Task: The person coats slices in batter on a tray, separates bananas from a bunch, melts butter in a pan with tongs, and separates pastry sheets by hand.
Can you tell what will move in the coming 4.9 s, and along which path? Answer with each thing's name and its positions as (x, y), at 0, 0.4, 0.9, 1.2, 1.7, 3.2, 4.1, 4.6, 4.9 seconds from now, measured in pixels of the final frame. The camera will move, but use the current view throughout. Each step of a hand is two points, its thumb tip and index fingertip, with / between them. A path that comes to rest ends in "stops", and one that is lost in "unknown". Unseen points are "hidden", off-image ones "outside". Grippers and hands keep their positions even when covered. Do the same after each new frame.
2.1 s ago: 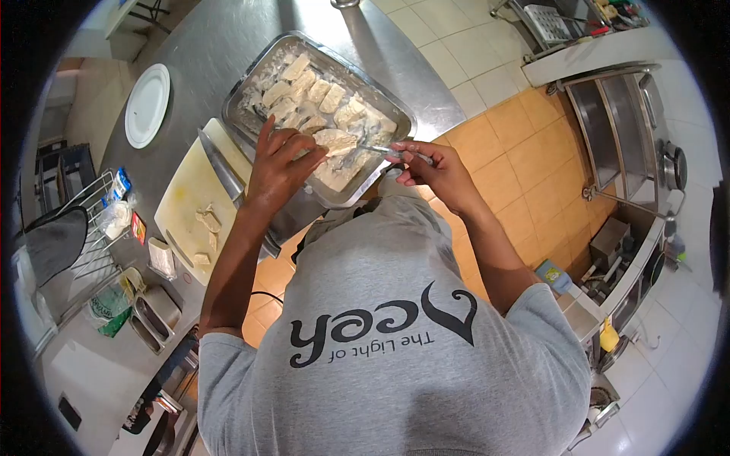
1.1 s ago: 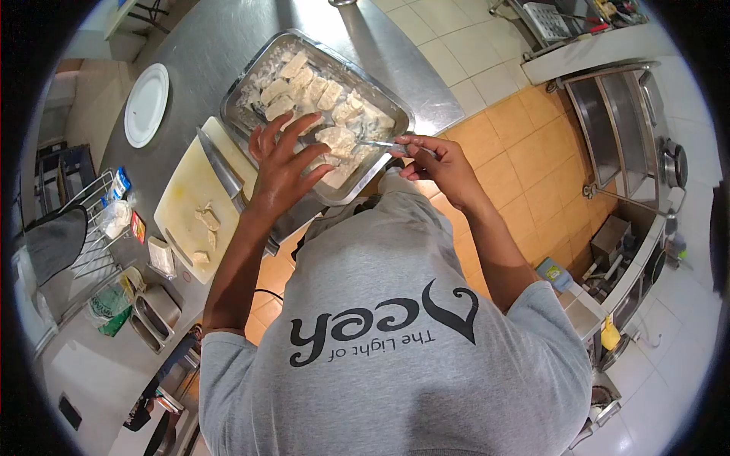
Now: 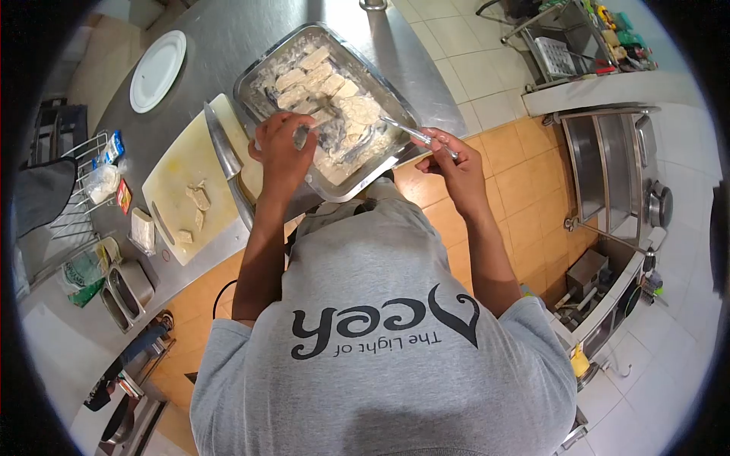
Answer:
metal spoon: (401, 127) (391, 132) (397, 127) (399, 127) (399, 129) (409, 130) (410, 121) (364, 124) (370, 150)
pale tempeh slice: (321, 117) (318, 118) (325, 114) (323, 116) (327, 130) (339, 139) (327, 125) (316, 117) (318, 117)
left hand: (313, 138)/(313, 126) (305, 134)/(301, 124) (347, 146)/(340, 140) (342, 144)/(339, 137) (318, 124)/(316, 121) (334, 150)/(340, 142) (323, 133)/(326, 122) (278, 138)/(273, 127) (303, 137)/(302, 124)
right hand: (435, 140)/(423, 130) (420, 157)/(414, 138) (428, 148)/(422, 133) (431, 149)/(425, 134) (432, 150)/(423, 139) (441, 141)/(430, 134) (445, 133)/(436, 124) (402, 156)/(386, 133) (403, 169)/(388, 152)

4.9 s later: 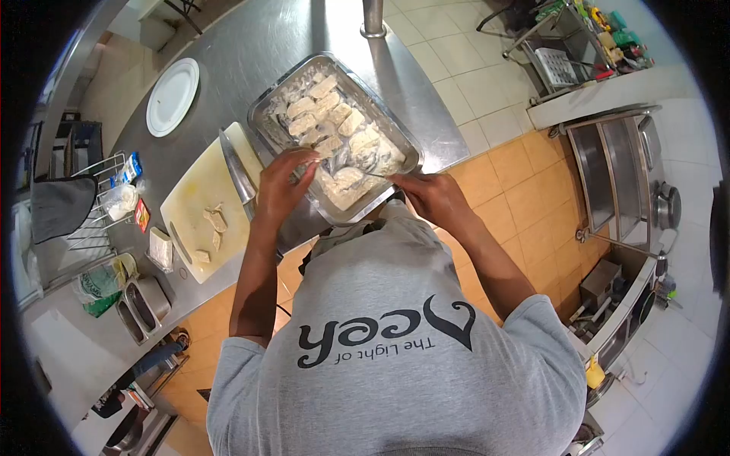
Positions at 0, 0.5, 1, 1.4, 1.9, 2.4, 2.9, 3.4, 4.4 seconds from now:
metal spoon: (376, 176) (393, 164) (400, 148) (400, 150) (397, 161) (387, 169) (400, 170) (397, 157) (387, 176)
pale tempeh slice: (213, 219) (213, 219) (213, 219) (213, 219) (213, 221) (204, 227) (205, 230) (306, 182) (318, 172)
left hand: (313, 165)/(312, 153) (329, 172)/(332, 152) (341, 163)/(337, 137) (324, 169)/(318, 148) (222, 222)/(202, 222) (204, 229)/(198, 230) (206, 236)/(201, 230) (306, 190)/(296, 185) (320, 180)/(314, 180)
right hand: (408, 193)/(392, 177) (434, 181)/(421, 167) (439, 159)/(427, 147) (431, 153)/(422, 143) (419, 150)/(419, 136) (425, 185)/(422, 174) (430, 187)/(427, 176) (426, 159)/(416, 156) (404, 164)/(392, 175)

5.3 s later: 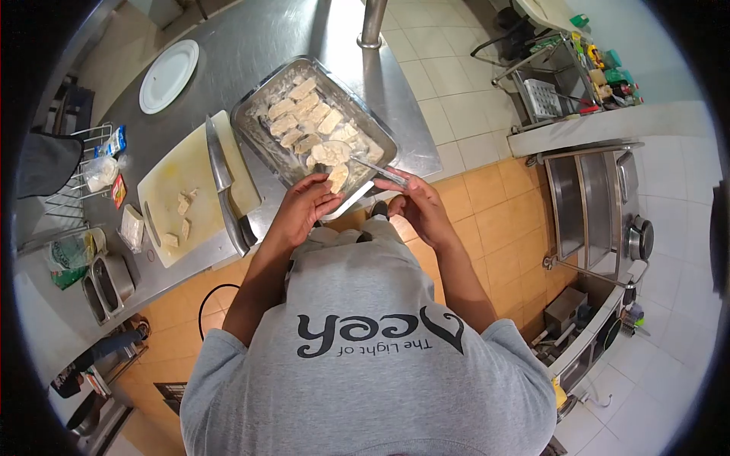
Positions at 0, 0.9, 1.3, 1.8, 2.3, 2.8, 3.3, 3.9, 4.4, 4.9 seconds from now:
metal spoon: (365, 163) (369, 155) (393, 154) (392, 153) (387, 161) (375, 171) (377, 172) (385, 178) (393, 166) (393, 166)
pale tempeh slice: (336, 177) (330, 160) (326, 168) (322, 167) (322, 166) (329, 165) (338, 163) (336, 169) (345, 165) (353, 163)
left hand: (324, 185)/(329, 176) (313, 172)/(318, 165) (312, 178)/(316, 170) (309, 177)/(312, 169) (310, 175)/(313, 169) (314, 174)/(318, 167) (306, 168)/(323, 163) (316, 171)/(324, 164) (337, 178)/(330, 164) (334, 177)/(337, 164)
right hand: (416, 178)/(389, 171) (421, 175)/(400, 164) (439, 172)/(423, 162) (425, 170)/(416, 158) (430, 182)/(417, 168) (419, 178)/(402, 178) (420, 180)/(403, 180) (429, 184)/(413, 183) (438, 174)/(422, 173) (432, 171)/(417, 173)

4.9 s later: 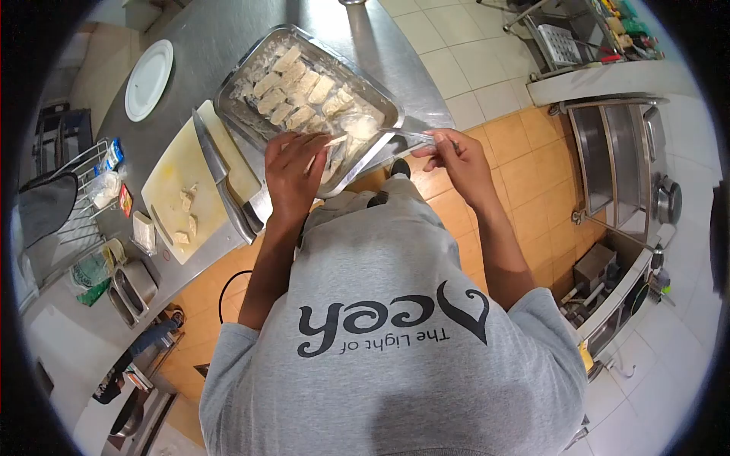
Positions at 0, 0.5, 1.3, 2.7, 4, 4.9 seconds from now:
metal spoon: (394, 131) (380, 141) (378, 142) (381, 124) (373, 135) (355, 121)
pale tempeh slice: (335, 140) (343, 149) (342, 139) (312, 129) (318, 139) (302, 151)
left hand: (326, 152)/(326, 138) (330, 166)/(334, 148) (333, 152)/(331, 133) (297, 147)/(292, 138) (303, 163)/(313, 142) (286, 156)/(282, 141)
right hand: (439, 133)/(423, 136) (414, 137)/(398, 143) (410, 139)/(395, 146) (419, 131)/(411, 124) (420, 142)/(405, 133) (395, 111)/(385, 114)

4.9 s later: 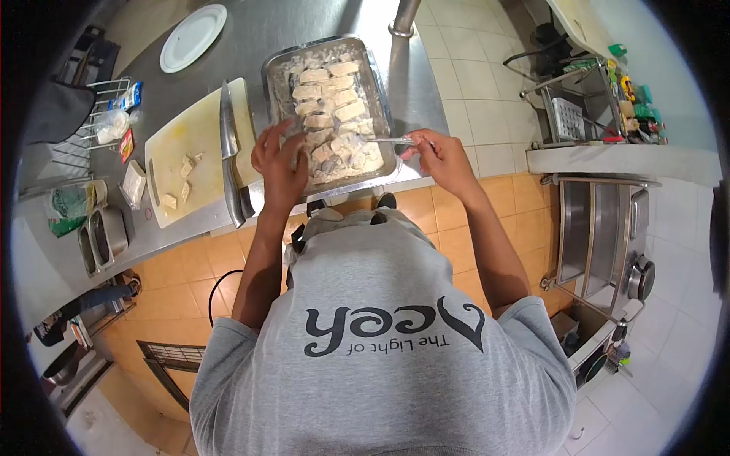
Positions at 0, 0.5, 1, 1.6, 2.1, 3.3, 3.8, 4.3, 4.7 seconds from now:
metal spoon: (379, 140) (351, 147) (359, 161) (353, 159) (350, 169) (347, 166) (349, 163) (336, 170) (362, 173)
left hand: (305, 153)/(307, 138) (296, 163)/(296, 149) (289, 159)/(294, 142) (295, 158)/(306, 145) (292, 154)/(300, 138) (286, 159)/(300, 141) (285, 158)/(300, 140) (284, 154)/(292, 136) (299, 167)/(291, 129)
right hand: (417, 142)/(407, 142) (394, 170)/(381, 158) (397, 168)/(389, 167) (388, 174)/(382, 169) (383, 180)/(376, 175) (383, 178)/(376, 178) (382, 177)/(378, 176) (368, 184)/(364, 183) (396, 193)/(389, 192)

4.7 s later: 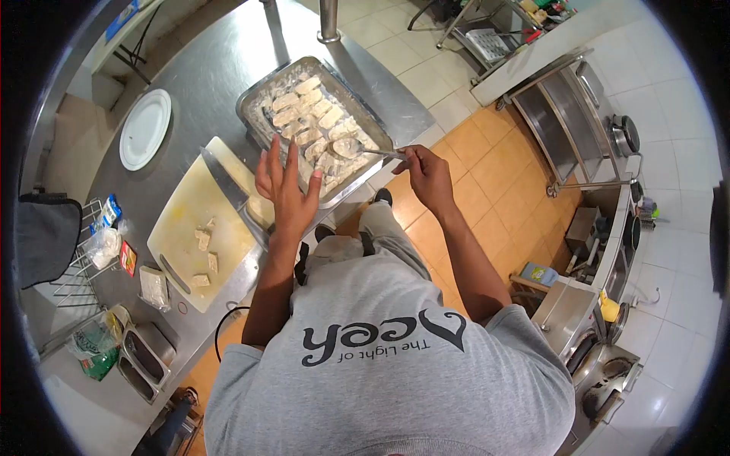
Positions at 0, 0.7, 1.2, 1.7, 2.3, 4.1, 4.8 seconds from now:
metal spoon: (373, 152) (385, 121) (398, 98) (374, 126) hidden hidden hidden
left hand: (319, 173)/(297, 144) (370, 158)/(347, 121) (369, 157)/(335, 135) (343, 147)/(328, 138) (477, 76)/(462, 74) outside (232, 27)/(239, 30)
right hand: (409, 152)/(401, 157) (416, 112)/(402, 119) (430, 85)/(417, 92) (402, 137)/(384, 117) (482, 102)/(469, 85) (415, 7)/(415, 12) outside

